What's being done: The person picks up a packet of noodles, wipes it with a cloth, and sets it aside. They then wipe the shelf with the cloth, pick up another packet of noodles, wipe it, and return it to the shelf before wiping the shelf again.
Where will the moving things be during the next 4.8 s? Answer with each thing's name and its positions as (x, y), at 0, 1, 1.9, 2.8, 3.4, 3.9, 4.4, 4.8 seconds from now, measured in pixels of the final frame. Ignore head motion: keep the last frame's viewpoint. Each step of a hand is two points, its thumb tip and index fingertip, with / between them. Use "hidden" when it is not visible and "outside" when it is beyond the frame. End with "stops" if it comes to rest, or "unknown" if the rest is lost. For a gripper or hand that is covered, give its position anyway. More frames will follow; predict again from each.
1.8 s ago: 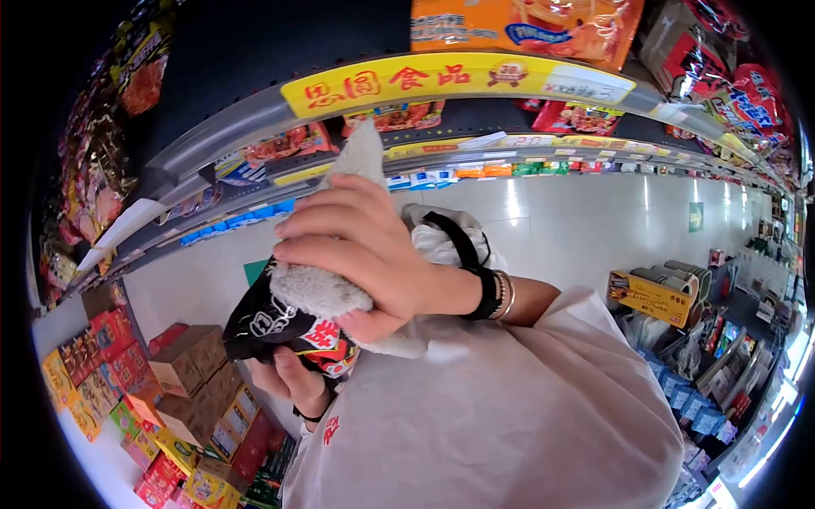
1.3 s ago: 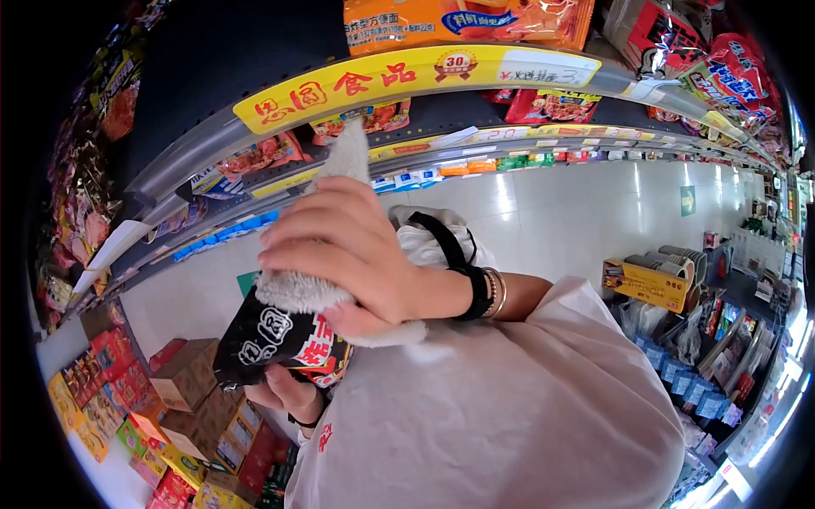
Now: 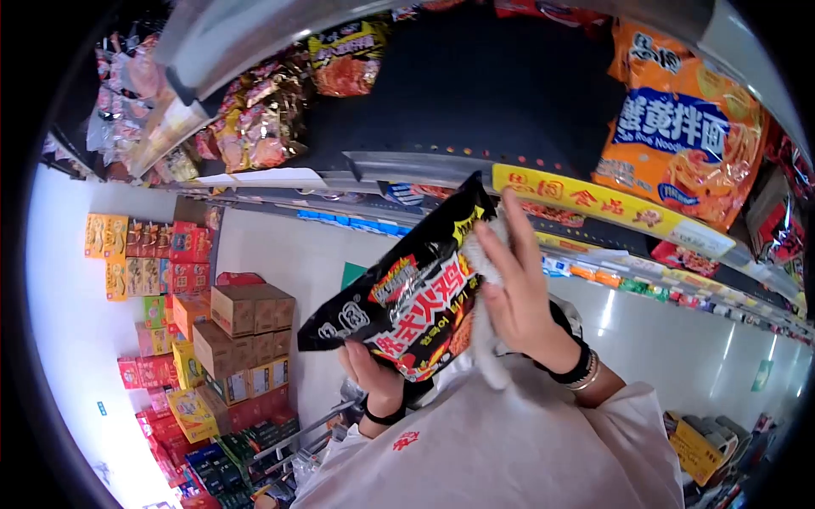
white cleaning cloth: (484, 286) (504, 288) (505, 291) (525, 283) (509, 307) (496, 315) (505, 329) (516, 309)
black spicy noodle packet: (410, 295) (282, 145) (315, 141) (314, 151) stops
left hand: (348, 349)/(351, 307) (240, 191)/(252, 163) (291, 166)/(300, 161) (438, 288)/(439, 261) (492, 325)/(486, 304) (500, 339)/(499, 286) (477, 325)/(498, 296) (484, 295)/(483, 271)
right hand: (486, 279)/(477, 220) (521, 280)/(504, 250) (528, 285)/(507, 263) (560, 272)/(537, 241) (541, 277)/(519, 242) (523, 281)/(501, 257) (520, 320)/(522, 307) (527, 313)/(527, 301)

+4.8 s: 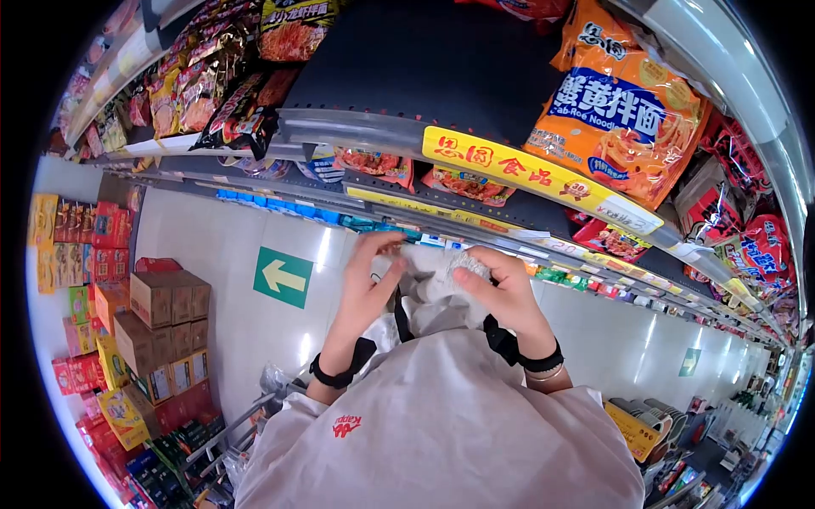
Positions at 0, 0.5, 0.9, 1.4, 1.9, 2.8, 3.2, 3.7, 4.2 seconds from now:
white cleaning cloth: (439, 277) (446, 293) (456, 285) (408, 249) (407, 245) (435, 276) (428, 251) (476, 260) (496, 265)
left hand: (406, 264)/(405, 240) (426, 284)/(420, 249) (421, 271)/(430, 264) (343, 244)/(343, 237) (340, 243)/(332, 227) (408, 303)/(408, 288) (415, 268)/(422, 243) (469, 324)/(498, 280) (310, 126)/(326, 90)
right hand: (453, 280)/(451, 269) (458, 281)/(452, 259) (468, 286)/(464, 265) (486, 259)/(486, 254) (481, 260)/(480, 250) (487, 254)/(489, 242) (452, 278)/(446, 277) (499, 237)/(469, 220) (496, 248)/(485, 223)

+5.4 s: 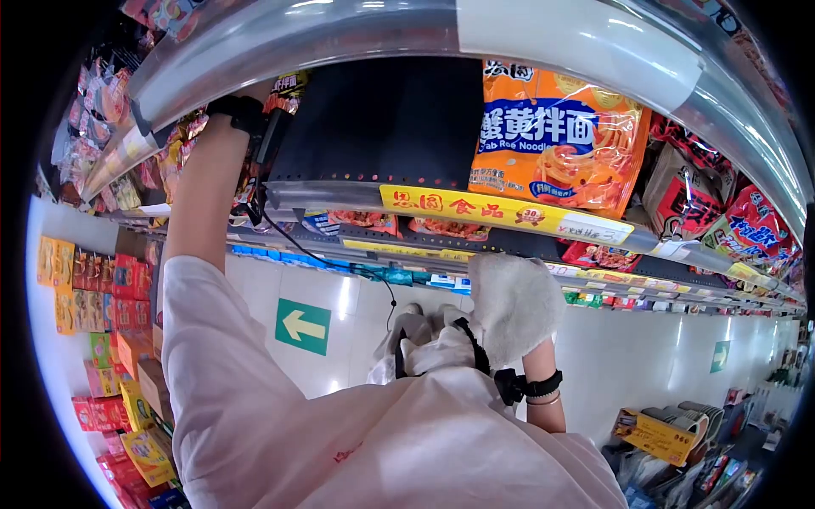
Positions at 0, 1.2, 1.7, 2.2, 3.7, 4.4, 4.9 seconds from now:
black spicy noodle packet: hidden (303, 65) (298, 139) (348, 295) (380, 316) (383, 317) (388, 315)
left hand: (264, 26)/(263, 25) (271, 39)/(285, 40) (233, 137)/(252, 128) (277, 293)/(306, 285) (342, 312)/(350, 303) (332, 306)/(350, 302) (337, 302)/(356, 299)

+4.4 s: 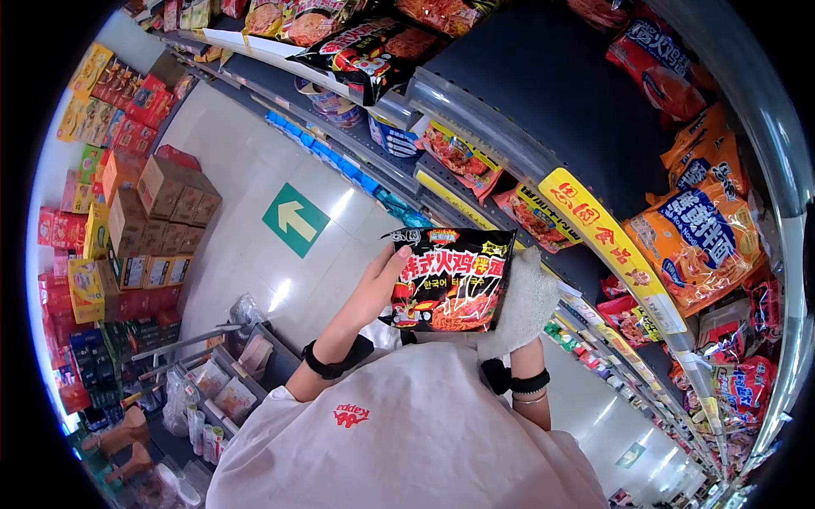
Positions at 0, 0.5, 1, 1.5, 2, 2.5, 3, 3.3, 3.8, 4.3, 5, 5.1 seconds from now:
white cleaning cloth: hidden hidden (540, 294) (518, 274) (507, 269) (506, 269) (493, 261) (509, 287) (520, 304) (523, 318) (505, 268) (499, 258)
black spicy noodle packet: (450, 280) (452, 280) (467, 281) (469, 288) (458, 249) (459, 274) (441, 266) (460, 259) (461, 268) (466, 280) (446, 277) (433, 284)
left hand: (405, 242)/(415, 244) (411, 240)/(422, 244) (447, 270)/(439, 253) (480, 289)/(460, 265) (478, 257)/(467, 266) (462, 244)/(456, 261) (441, 241)/(444, 244) (417, 226)/(437, 232) (413, 224)/(442, 235) (417, 231)/(443, 245) (421, 260)/(403, 276) (441, 268)/(418, 281)

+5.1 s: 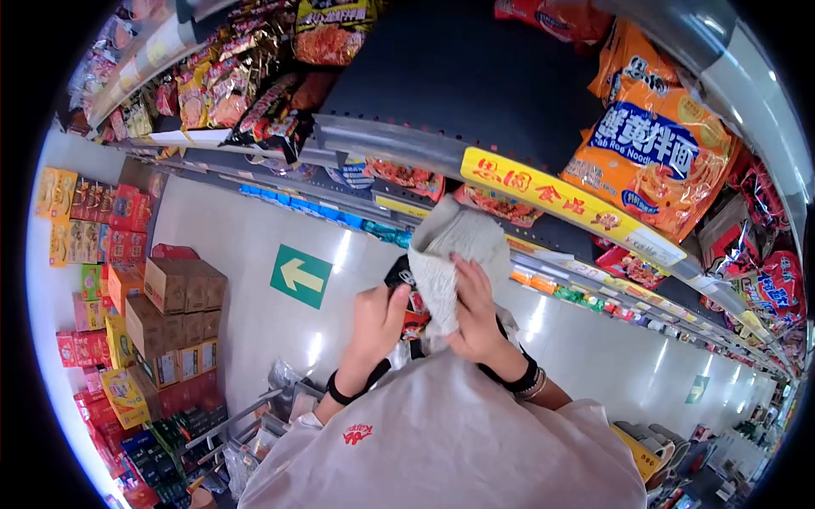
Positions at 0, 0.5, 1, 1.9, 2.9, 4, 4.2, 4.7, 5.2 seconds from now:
white cleaning cloth: (456, 255) (468, 266) (418, 272) (490, 262) (514, 283) (479, 285) (477, 282) (596, 300) (630, 246)
black spicy noodle packet: (410, 299) (428, 310) (377, 254) (238, 138) (271, 102) stops
left hand: (406, 283)/(393, 301) (404, 297)/(397, 303) (337, 262)/(370, 260) (178, 192)/(198, 164) (219, 152)/(197, 149) (383, 303)/(387, 312) (386, 274)/(393, 274) (424, 235)/(442, 228) (384, 156)/(378, 114)
right hand: (437, 329)/(444, 291) (471, 286)/(470, 254) (401, 345)/(394, 306) (522, 263)/(511, 244) (547, 284)/(540, 272) (504, 280)/(499, 272) (505, 278)/(498, 274) (631, 353)/(643, 316) (599, 255)/(623, 230)

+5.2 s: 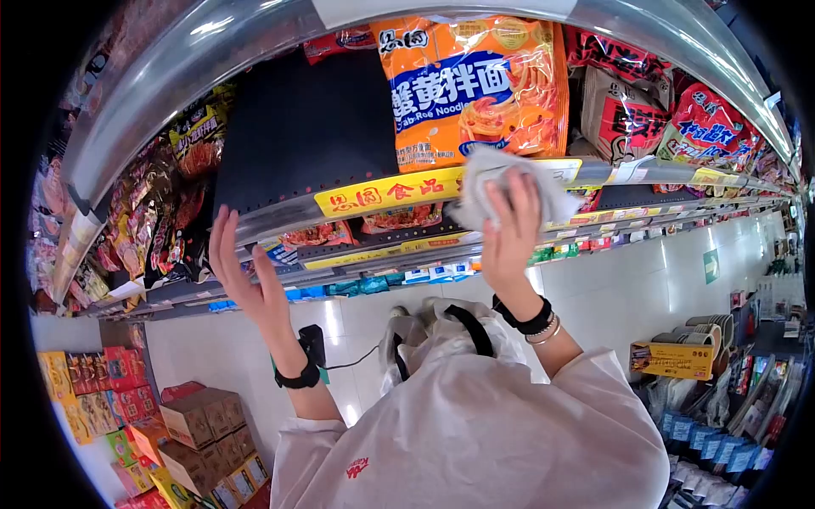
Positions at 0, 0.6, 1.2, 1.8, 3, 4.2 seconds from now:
white cleaning cloth: (509, 188) (350, 227) (466, 200) (568, 181) (341, 227) (346, 222)
left hand: (251, 240)/(234, 212) (256, 221)/(253, 202) (254, 216)/(256, 205) (251, 216)/(254, 204) (260, 242)/(247, 224) (263, 236)/(248, 227)
right hand: (486, 214)/(490, 179) (319, 258)/(290, 233) (446, 221)/(428, 193) (547, 194)/(564, 170) (336, 239)/(299, 232) (331, 237)/(295, 211)

